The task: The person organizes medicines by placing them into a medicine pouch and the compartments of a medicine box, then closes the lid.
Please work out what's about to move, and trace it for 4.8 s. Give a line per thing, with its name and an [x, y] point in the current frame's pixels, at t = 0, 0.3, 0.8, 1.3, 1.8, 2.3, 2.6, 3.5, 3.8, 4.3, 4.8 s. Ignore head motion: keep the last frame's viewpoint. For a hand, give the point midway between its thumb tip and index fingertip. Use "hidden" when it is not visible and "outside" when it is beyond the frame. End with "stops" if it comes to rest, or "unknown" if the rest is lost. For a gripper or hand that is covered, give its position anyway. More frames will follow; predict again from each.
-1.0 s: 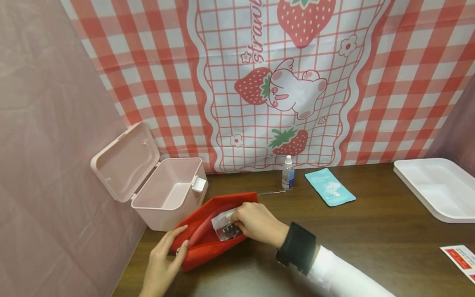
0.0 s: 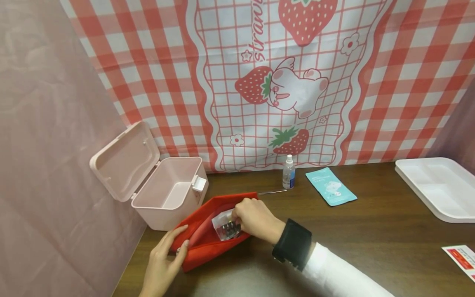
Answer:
metal tweezers: [272, 192] [272, 192] [272, 192] [272, 192] [272, 192] [272, 192] [272, 192] [266, 193] [266, 195] [266, 197] [267, 202]
right hand: [242, 219] [243, 223] [243, 222] [240, 215] [258, 200] [276, 196] [276, 195] [278, 196] [279, 196] [279, 198] [280, 201]

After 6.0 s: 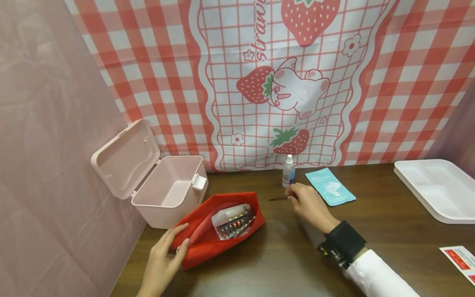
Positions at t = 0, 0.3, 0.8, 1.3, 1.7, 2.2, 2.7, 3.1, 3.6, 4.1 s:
metal tweezers: [281, 198] [283, 197] [261, 209] [234, 220] [229, 225] hidden hidden hidden hidden hidden
right hand: [291, 196] [295, 195] [275, 205] [242, 214] [239, 222] [243, 222] [248, 215] [264, 207] [300, 200] [325, 194]

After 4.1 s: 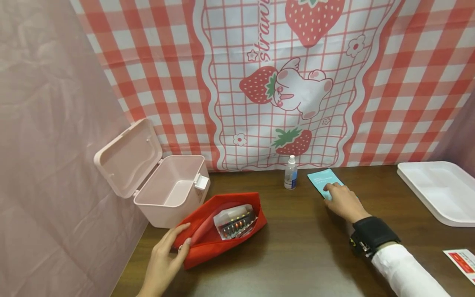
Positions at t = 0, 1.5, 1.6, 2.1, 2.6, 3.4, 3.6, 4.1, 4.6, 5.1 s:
teal flat packet: [327, 182] [328, 188] [328, 189] [325, 189] [317, 192] [285, 187] [276, 187] [245, 200] [228, 214] [225, 217]
right hand: [328, 195] [339, 189] [340, 187] [337, 188] [331, 188] [305, 190] [299, 192] [271, 196] [252, 206] [248, 210]

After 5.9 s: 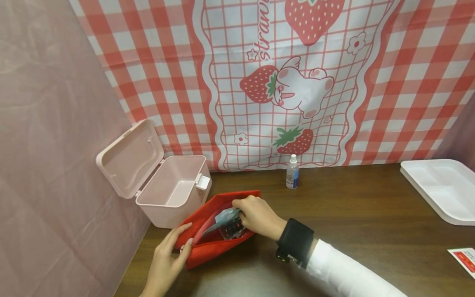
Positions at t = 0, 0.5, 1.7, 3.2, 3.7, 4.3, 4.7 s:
right hand: [243, 213] [239, 217] [241, 215] [240, 203] [260, 180] [287, 166] [293, 163]

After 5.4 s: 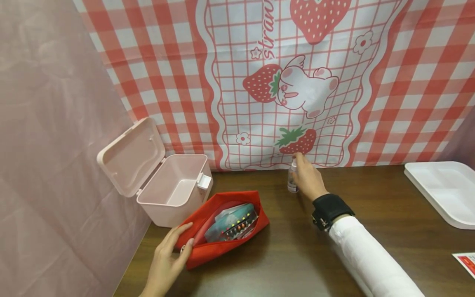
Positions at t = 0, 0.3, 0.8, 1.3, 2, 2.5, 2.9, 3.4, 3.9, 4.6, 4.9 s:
small clear spray bottle: [293, 177] [293, 177] [293, 180] [290, 185] [288, 201] [258, 208] [234, 224] [221, 233] [218, 237] [219, 240] [220, 240]
right hand: [297, 164] [298, 165] [297, 167] [295, 170] [295, 185] [267, 195] [242, 209] [230, 223] [227, 230] [233, 234] [237, 232]

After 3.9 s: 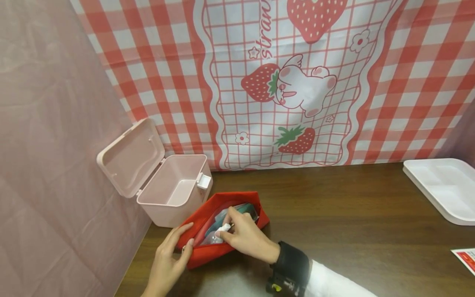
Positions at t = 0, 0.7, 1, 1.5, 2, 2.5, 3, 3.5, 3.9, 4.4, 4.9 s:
small clear spray bottle: [217, 236] [219, 240] [220, 239] [219, 241] [226, 239] [233, 237] stops
left hand: [198, 231] [198, 232] [197, 232] [197, 232] [192, 232] [185, 228] [186, 236] stops
right hand: [226, 229] [233, 233] [237, 231] [237, 232] [212, 246] [197, 254] [193, 255] [193, 254] [192, 257] stops

